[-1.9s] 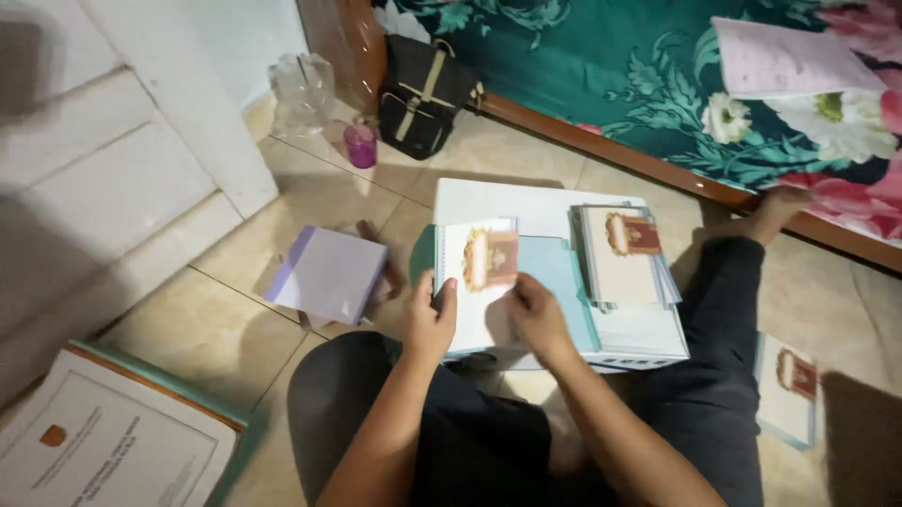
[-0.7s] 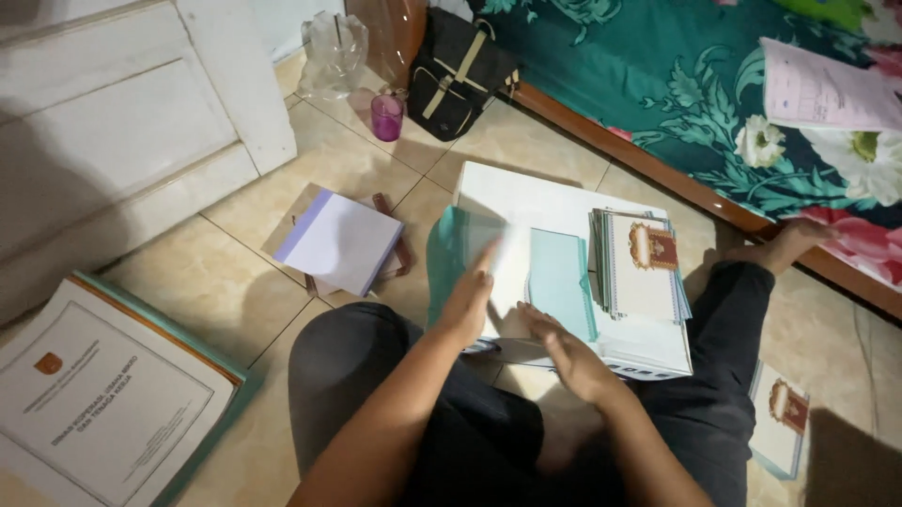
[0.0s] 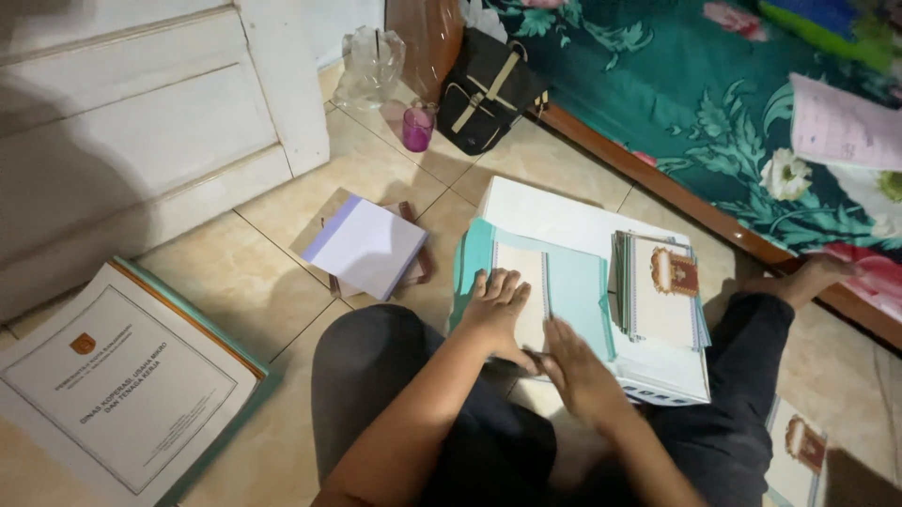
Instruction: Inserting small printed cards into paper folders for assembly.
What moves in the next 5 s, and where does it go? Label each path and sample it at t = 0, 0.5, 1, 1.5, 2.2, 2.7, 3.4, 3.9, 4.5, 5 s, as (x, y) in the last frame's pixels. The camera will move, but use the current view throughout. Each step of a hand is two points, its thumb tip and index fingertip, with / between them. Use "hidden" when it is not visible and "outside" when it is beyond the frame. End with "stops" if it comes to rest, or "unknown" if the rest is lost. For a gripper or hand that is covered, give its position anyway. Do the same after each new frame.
cream and teal card with brown ornament: (513, 293) (527, 291) (493, 288) (485, 296) (542, 283) (669, 295) (678, 292) stops
stack of unfolded teal cards: (564, 296) (564, 296) (564, 296) (564, 296) (564, 296) (564, 296) (542, 293) (603, 278) (585, 283) (546, 302)
left hand: (531, 374)/(521, 284) (552, 341)/(548, 337) (468, 288)/(471, 272) (497, 301)/(498, 272) (500, 289)/(495, 283) (563, 329)/(557, 302) (484, 260)/(447, 237) (496, 285)/(480, 249) (506, 272)/(489, 259) (523, 302)/(518, 269)
right hand: (543, 366)/(550, 323) (562, 321)/(565, 300) (493, 335)/(502, 302) (497, 287)/(507, 253) (535, 361)/(560, 321) (689, 318)/(695, 306) (582, 332)/(612, 325) (617, 317)/(636, 295) (605, 319)/(614, 307) (570, 313)/(588, 302)

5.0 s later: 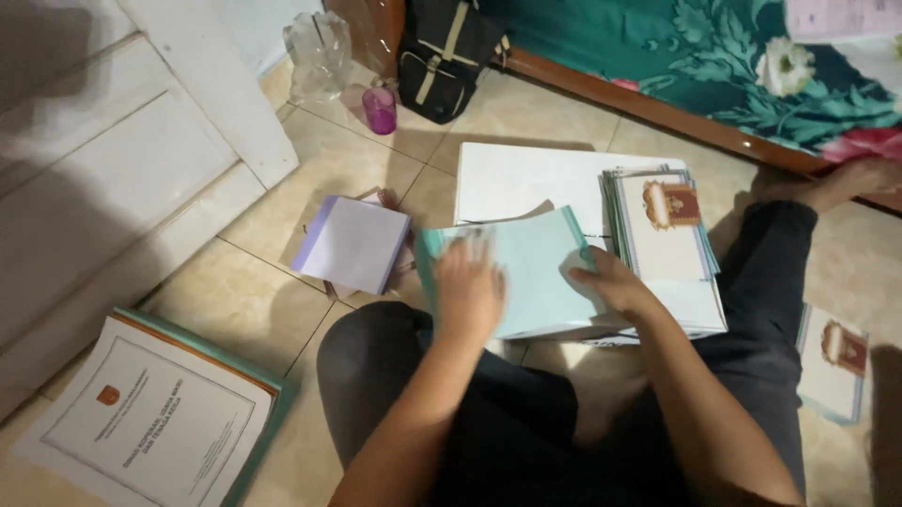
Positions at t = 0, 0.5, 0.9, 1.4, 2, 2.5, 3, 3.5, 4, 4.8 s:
cream and teal card with brown ornament: hidden hidden hidden hidden (505, 276) (485, 272) (474, 281) (473, 279) (508, 278) (448, 293)
left hand: (503, 271)/(492, 239) (552, 320)/(529, 271) (548, 319)/(526, 267) (549, 322)/(527, 279) (550, 307)/(523, 286) (507, 288)/(505, 281) (495, 290)/(495, 266) (490, 300)/(483, 257) (484, 300)/(475, 268) (474, 294)/(470, 265)
right hand: (561, 270)/(581, 254) (559, 267)/(574, 252) (565, 287)/(586, 262) (581, 280)/(600, 271) (585, 277)/(582, 256) (524, 305)/(515, 283) (503, 267)/(502, 239) (510, 291)/(526, 259) (554, 273)/(554, 259) (492, 315)/(487, 285)

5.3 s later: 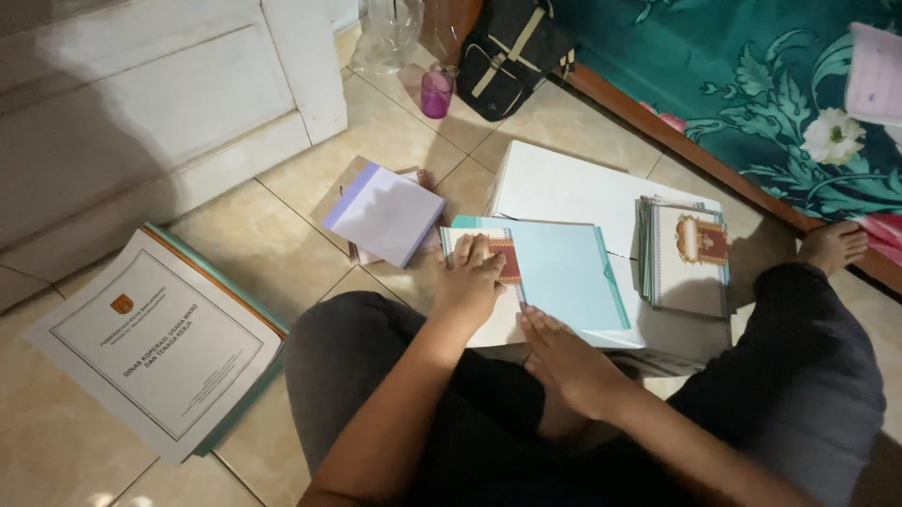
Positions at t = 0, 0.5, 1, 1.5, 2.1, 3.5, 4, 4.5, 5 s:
cream and teal card with brown ornament: (482, 284) (539, 281) (685, 232) (687, 262) stops
cream and teal card with brown ornament: (552, 276) (552, 276) (552, 276) (552, 276) (541, 276) (514, 279) (543, 272) (508, 279) (507, 278)
left hand: (504, 285)/(498, 255) (496, 251)/(490, 253) (536, 283)/(539, 269) (542, 312)/(542, 278) (554, 316)/(551, 285) (526, 296)/(521, 261) (560, 257)/(547, 256) (521, 282)/(525, 257) (515, 286)/(524, 257)
right hand: (530, 365)/(523, 318) (537, 323)/(550, 285) (712, 262)/(715, 245) (618, 290)/(641, 284) (594, 284)/(597, 272) (544, 292)/(565, 264) (570, 259)/(569, 266) (534, 312)/(530, 286) (548, 353)/(546, 303)

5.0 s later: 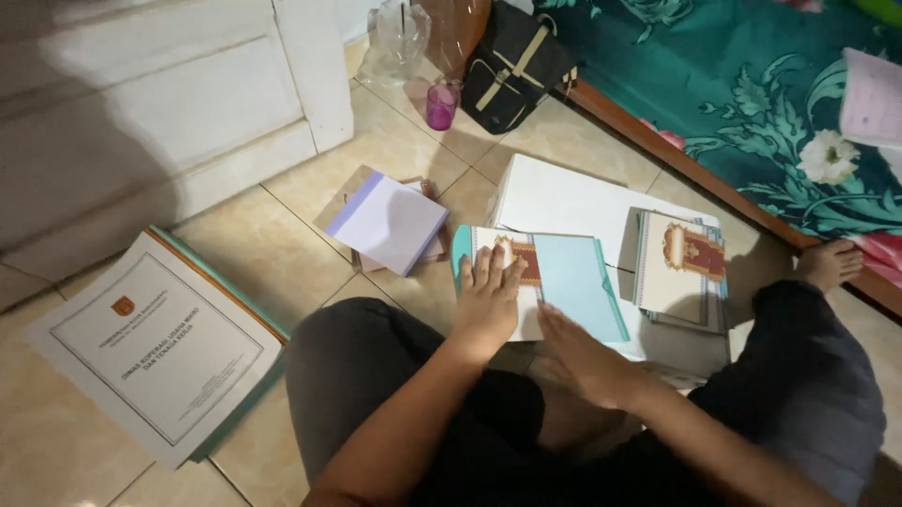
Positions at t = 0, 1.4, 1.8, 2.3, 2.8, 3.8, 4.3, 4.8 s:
cream and teal card with brown ornament: (505, 284) (685, 267) stops
cream and teal card with brown ornament: (561, 286) (561, 286) (541, 288) (545, 288) (539, 290) (530, 292) stops
left hand: (513, 292)/(522, 263) (567, 337)/(553, 298) (562, 333)/(553, 298) (557, 329)/(550, 298) (553, 329)/(550, 301) (561, 348)/(548, 304) (561, 340)/(548, 308) (564, 315)/(550, 310)
right hand: (546, 359)/(543, 310) (599, 306)/(632, 313) (620, 303)/(622, 288) (630, 293)/(625, 272) (596, 312)/(618, 278) (591, 300)/(615, 297) (619, 285)/(628, 302) (607, 277)/(581, 282)

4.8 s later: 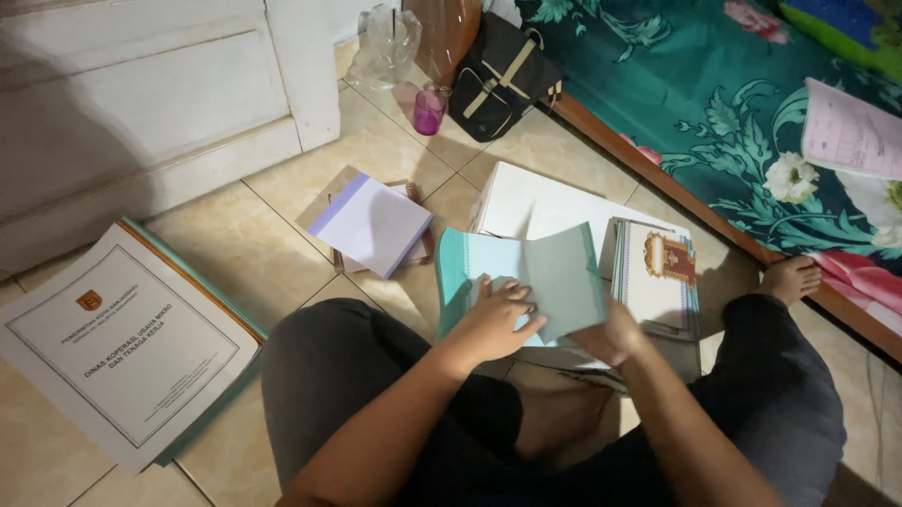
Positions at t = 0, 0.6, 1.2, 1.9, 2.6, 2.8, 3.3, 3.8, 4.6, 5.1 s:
cream and teal card with brown ornament: (524, 286) (495, 292) (496, 285) (519, 279) (482, 291) (479, 288) (483, 294) (487, 284) (653, 272) (661, 272)
cream and teal card with brown ornament: hidden hidden hidden hidden (552, 286) (552, 286) (552, 286) (552, 286) (552, 286) (522, 282)
left hand: (548, 314)/(533, 310) (507, 309)/(510, 282) (500, 308)/(511, 272) (508, 328)/(505, 300) (490, 292)/(493, 265) (489, 293)/(486, 262) (469, 267)/(449, 250) (470, 261)/(450, 243) (544, 324)/(540, 289) (540, 322)/(532, 287)
right hand: (590, 280)/(564, 284) (518, 284)/(517, 262) (517, 301)/(540, 281) (578, 254)/(553, 267) (493, 295)/(497, 258) (501, 287)/(498, 256) (518, 343)/(521, 309) (514, 322)/(515, 298) (664, 288)/(677, 285) (579, 287)/(594, 291)

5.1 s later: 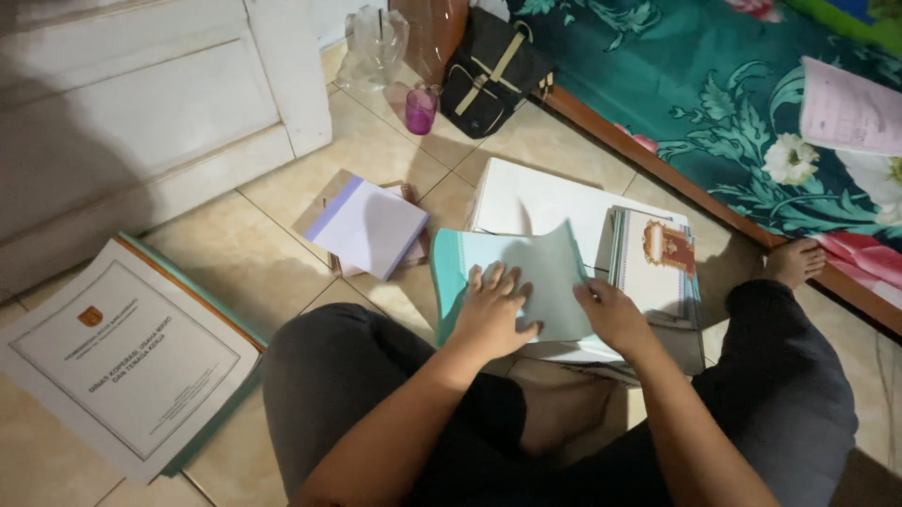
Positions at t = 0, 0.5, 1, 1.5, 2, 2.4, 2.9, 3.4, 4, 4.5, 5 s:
cream and teal card with brown ornament: (514, 284) (482, 286) (485, 292) (505, 289) (484, 285) (468, 286) (465, 285) (516, 277) (649, 261) (658, 266) (658, 266)
cream and teal card with brown ornament: hidden hidden hidden hidden (547, 289) (547, 289) (547, 289) (547, 289) (547, 289) (516, 284) (523, 281)
left hand: (538, 323)/(529, 287) (501, 297)/(504, 262) (502, 304)/(502, 273) (505, 306)/(501, 265) (468, 299)/(470, 289) (483, 292)/(487, 266) (460, 281)/(445, 242) (482, 258)/(477, 252) (538, 324)/(531, 288) stops
right hand: (576, 286)/(592, 288) (524, 332)/(519, 293) (522, 326)/(530, 296) (542, 300)/(546, 284) (521, 310)/(516, 309) (485, 312)/(481, 290) (494, 358)/(501, 313) (543, 298)/(556, 264) (662, 267)/(680, 248) (583, 289)/(595, 283) (603, 285)/(596, 272)

